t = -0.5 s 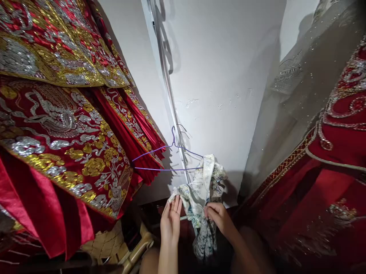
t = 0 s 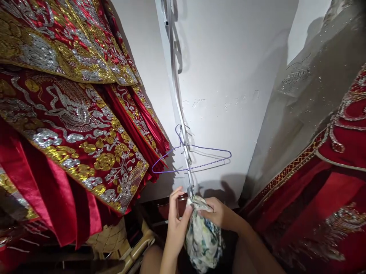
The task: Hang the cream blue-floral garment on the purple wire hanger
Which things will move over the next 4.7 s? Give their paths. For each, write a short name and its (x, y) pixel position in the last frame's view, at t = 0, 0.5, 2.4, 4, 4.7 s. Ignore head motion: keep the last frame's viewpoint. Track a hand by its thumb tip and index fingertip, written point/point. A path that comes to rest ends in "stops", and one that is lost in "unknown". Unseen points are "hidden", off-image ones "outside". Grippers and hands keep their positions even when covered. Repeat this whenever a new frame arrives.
cream blue-floral garment: (203, 234) (195, 217) (201, 198) (198, 198) (181, 196)
purple wire hanger: (188, 154) (188, 154) (188, 154) (200, 140) (187, 152)
left hand: (188, 205)/(185, 195) (169, 226)/(170, 228) (159, 174)/(159, 173) unknown
right hand: (198, 211)/(199, 217) (201, 170)/(202, 174) (239, 153)/(229, 154) (238, 155)/(231, 158) (210, 204)/(210, 216)

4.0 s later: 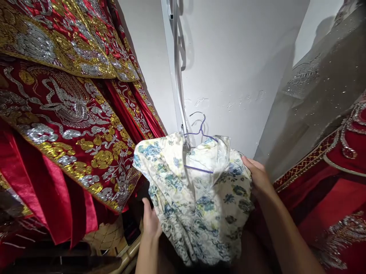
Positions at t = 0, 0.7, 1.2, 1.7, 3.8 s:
cream blue-floral garment: (197, 199) (180, 196) (182, 196) (196, 192) (215, 217)
purple wire hanger: (201, 140) (187, 152) (189, 150) (191, 154) (191, 154)
right hand: (240, 157)/(232, 159) (209, 205)/(208, 218) (198, 218)/(199, 235) (193, 224)/(193, 242) (205, 224)/(200, 207)

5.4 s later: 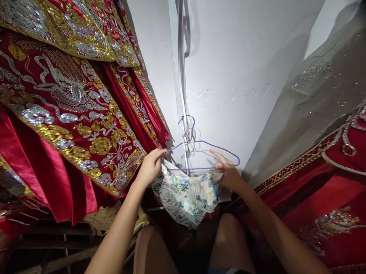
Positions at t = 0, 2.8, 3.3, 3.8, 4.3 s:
cream blue-floral garment: (188, 196) (178, 190) (178, 185) (184, 181) (189, 183)
left hand: (161, 156)/(169, 152) (186, 211)/(187, 207) (190, 215)/(191, 207) (183, 212)/(172, 202) (191, 210)/(192, 215)
right hand: (214, 175)/(212, 149) (190, 205)/(192, 220) (196, 205)/(200, 218) (193, 211)/(192, 221) (195, 159)/(193, 166)

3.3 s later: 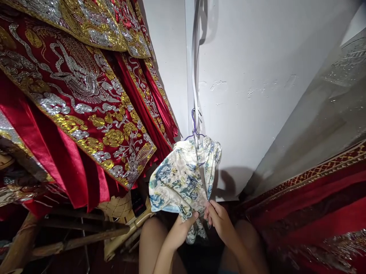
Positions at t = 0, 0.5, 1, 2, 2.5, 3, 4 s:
cream blue-floral garment: (186, 181) (193, 177) (198, 180) (195, 179) (200, 177) (217, 197) (194, 202)
left hand: (198, 212)/(199, 204) (190, 209)/(180, 198) (198, 207)/(199, 212) (189, 145)/(190, 149) (162, 175)/(162, 168) (201, 184)/(204, 186) (166, 195)/(164, 205)
right hand: (205, 203)/(209, 216) (201, 209)/(200, 218) (205, 156)/(203, 162) (199, 164)/(202, 172) (201, 197)/(204, 207) unknown

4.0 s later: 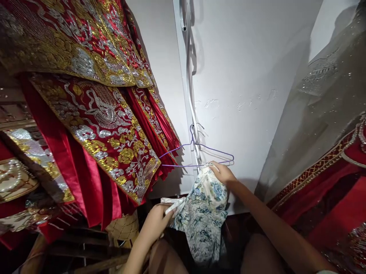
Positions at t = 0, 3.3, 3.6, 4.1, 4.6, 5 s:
cream blue-floral garment: (203, 213) (202, 189) (204, 197) (196, 191) stops
purple wire hanger: (194, 151) (200, 143) (203, 152) stops
left hand: (176, 208)/(174, 218) (188, 204)/(189, 197) (203, 219)/(196, 208) (209, 221)/(204, 212) (219, 226)/(211, 214) (209, 223)/(202, 215)
right hand: (211, 167)/(210, 168) (246, 158)/(236, 161) (262, 187)/(256, 183) (210, 216)/(217, 230) (219, 210)/(228, 220) (221, 210)/(228, 219)

